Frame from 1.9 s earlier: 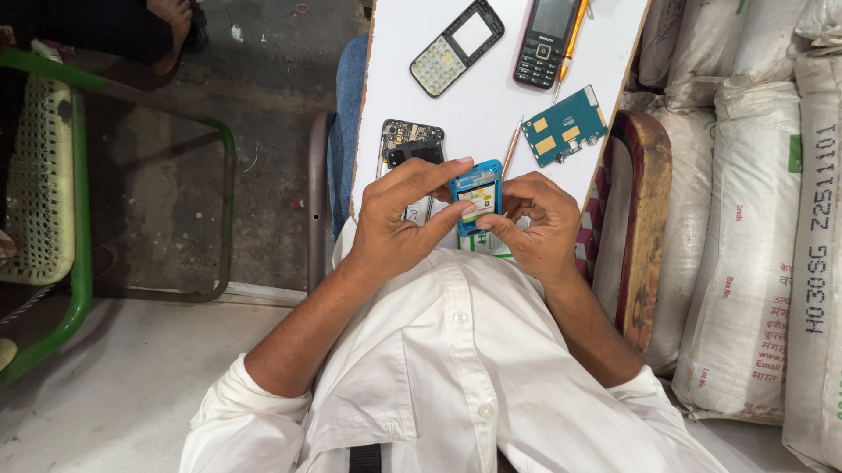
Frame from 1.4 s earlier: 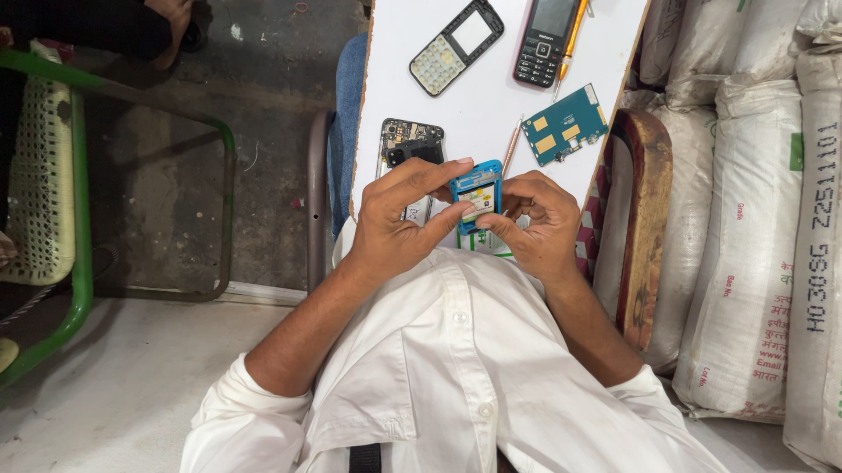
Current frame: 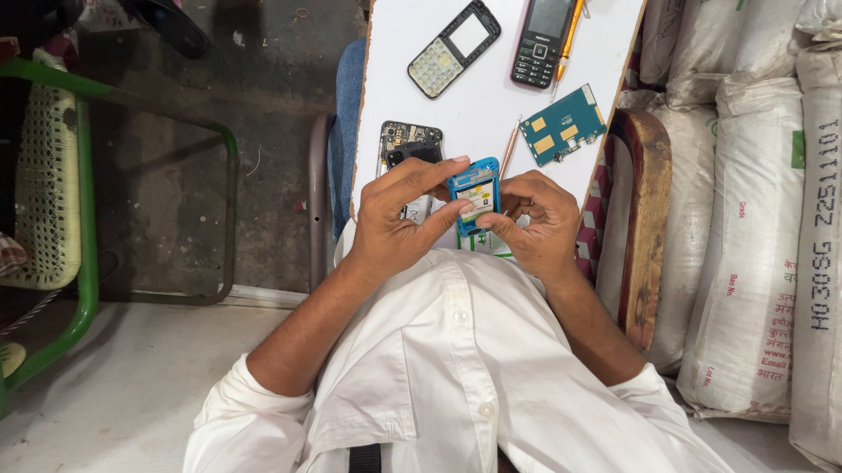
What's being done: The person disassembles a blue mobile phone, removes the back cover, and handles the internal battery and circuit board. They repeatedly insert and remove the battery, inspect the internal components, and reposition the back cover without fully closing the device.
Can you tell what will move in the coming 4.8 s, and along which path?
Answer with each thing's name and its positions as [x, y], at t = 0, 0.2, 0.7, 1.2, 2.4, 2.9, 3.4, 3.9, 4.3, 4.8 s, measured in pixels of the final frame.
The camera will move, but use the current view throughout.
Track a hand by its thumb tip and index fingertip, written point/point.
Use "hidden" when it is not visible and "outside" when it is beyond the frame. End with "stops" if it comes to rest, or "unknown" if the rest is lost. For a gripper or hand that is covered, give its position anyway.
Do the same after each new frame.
blue mobile phone: [475, 197] [475, 197] [473, 196] [469, 199] [483, 215] [572, 231] [645, 228] [602, 203] [591, 209] [578, 199]
left hand: [468, 208]/[464, 160] [467, 208]/[464, 161] [464, 201]/[460, 151] [462, 190]/[458, 145] [488, 208]/[481, 145] [538, 212]/[599, 182] [611, 251]/[711, 197] [559, 225]/[575, 212] [555, 227]/[571, 223] [547, 221]/[554, 219]
right hand: [481, 218]/[492, 194] [482, 219]/[493, 194] [479, 217]/[493, 189] [467, 227]/[490, 184] [473, 226]/[486, 163] [562, 263]/[589, 149] [671, 195]/[600, 135] [623, 210]/[540, 176] [588, 217]/[522, 195] [613, 217]/[499, 184]

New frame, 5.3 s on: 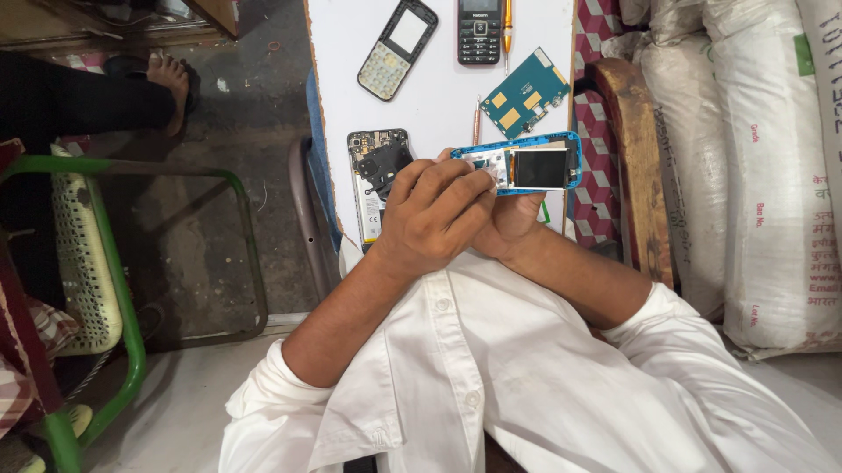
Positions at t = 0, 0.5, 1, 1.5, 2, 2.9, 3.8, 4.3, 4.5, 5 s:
blue mobile phone: [513, 166] [512, 164] [509, 165] [514, 177] [514, 175] [513, 175] [526, 170] [499, 191] [493, 184] [453, 133]
left hand: [487, 198]/[488, 193] [484, 199]/[485, 193] [482, 194]/[481, 194] [484, 207]/[474, 218] [484, 208]/[468, 221] [480, 205]/[466, 218] [469, 200]/[462, 157] [470, 196]/[508, 159] [478, 191]/[499, 160] [451, 149]/[440, 140]
right hand: [552, 178]/[453, 160] [550, 174]/[461, 162] [546, 172]/[452, 158] [525, 183]/[443, 175] [525, 173]/[443, 170] [517, 166]/[448, 173] [536, 166]/[465, 161] [481, 188]/[439, 163] [488, 183]/[440, 167] [494, 146]/[452, 154]

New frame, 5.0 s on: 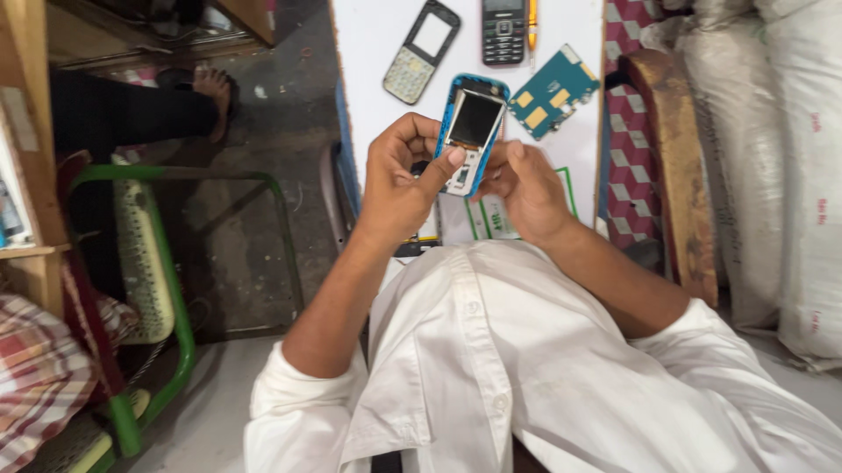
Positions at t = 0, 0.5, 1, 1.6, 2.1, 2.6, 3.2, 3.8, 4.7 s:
left hand: [467, 152]/[456, 144] [459, 149]/[446, 149] [465, 153]/[451, 152] [470, 158]/[450, 135] [471, 160]/[458, 126] stops
right hand: [513, 147]/[471, 156] [481, 164]/[477, 144] [484, 162]/[488, 151] [486, 166]/[492, 155] stops

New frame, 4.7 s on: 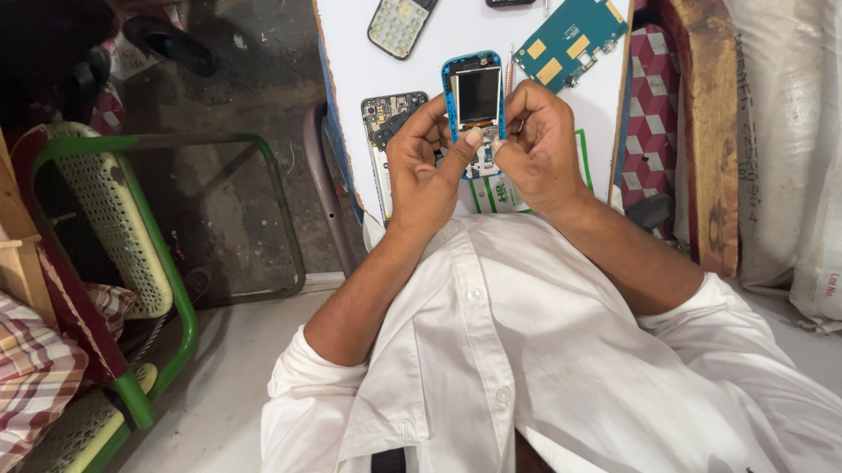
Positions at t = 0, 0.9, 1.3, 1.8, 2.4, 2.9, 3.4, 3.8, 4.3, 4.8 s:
blue mobile phone: [475, 116] [480, 118] [482, 119] [487, 123] [488, 126] [487, 125] [487, 123] [487, 125] [486, 127] [500, 143]
left hand: [480, 133]/[467, 93] [483, 138]/[469, 95] [485, 138]/[471, 96] [487, 139]/[477, 101] [487, 142]/[477, 102] [486, 141]/[476, 102] [488, 141]/[478, 102] [488, 142]/[478, 102] [488, 143]/[479, 104] [498, 163]/[487, 116]
right hand: [499, 141]/[506, 128] [514, 98]/[519, 71] [521, 92]/[528, 79] [526, 87]/[521, 88] [529, 91]/[527, 104] [528, 80]/[525, 99] [521, 76]/[525, 95] [518, 73]/[522, 96] [511, 74]/[520, 92] [544, 90]/[549, 99]

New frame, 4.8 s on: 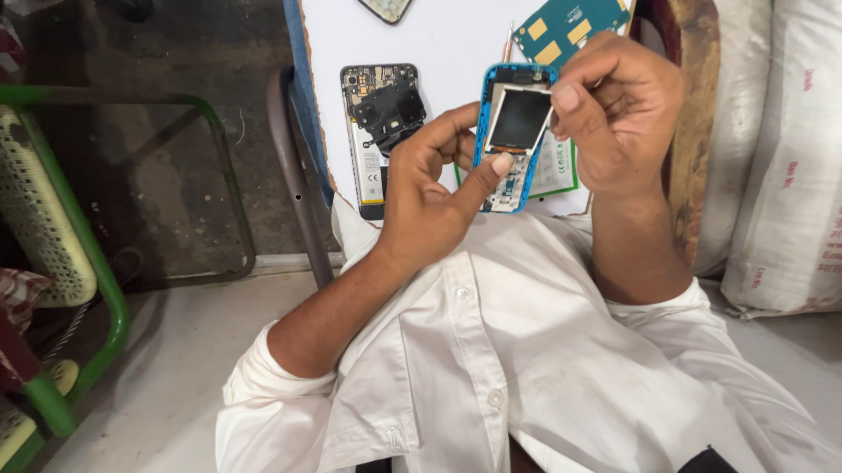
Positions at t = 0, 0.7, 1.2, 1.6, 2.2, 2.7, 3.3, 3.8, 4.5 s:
blue mobile phone: [512, 138] [514, 143] [503, 141] [480, 119] [483, 130] [494, 144] [476, 150] [482, 166] [534, 165]
left hand: [509, 160]/[500, 108] [507, 166]/[499, 113] [499, 158]/[488, 108] [475, 145]/[455, 95] [481, 156]/[461, 103] [494, 189]/[479, 115] [477, 187]/[481, 119] [471, 176]/[489, 142] [512, 191]/[490, 121]
right hand: [566, 85]/[566, 95] [569, 93]/[568, 98] [564, 105]/[566, 90] [494, 157]/[499, 137] [495, 158]/[496, 147] [511, 171]/[508, 161] [533, 220]/[516, 146] [484, 183]/[478, 188] [544, 151]/[542, 130]

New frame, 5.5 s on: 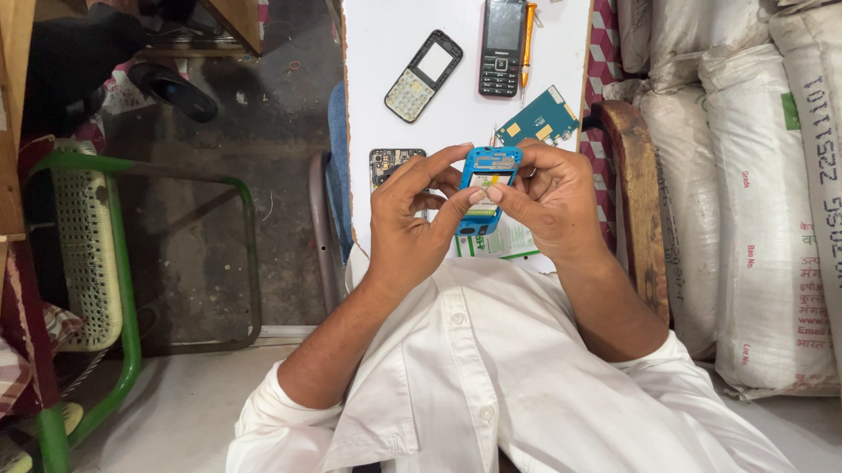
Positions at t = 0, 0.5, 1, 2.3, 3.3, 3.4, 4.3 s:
blue mobile phone: [485, 191] [488, 193] [487, 193] [508, 175] [497, 179] stops
left hand: [479, 195]/[468, 146] [480, 202]/[469, 152] [480, 203]/[468, 153] [483, 203]/[464, 185] [482, 206]/[475, 188] stops
right hand: [492, 190]/[495, 170] [492, 196]/[497, 175] [493, 196]/[497, 174] [518, 177]/[526, 154] [503, 189]/[553, 126] [501, 188]/[557, 124] [503, 185]/[541, 141]

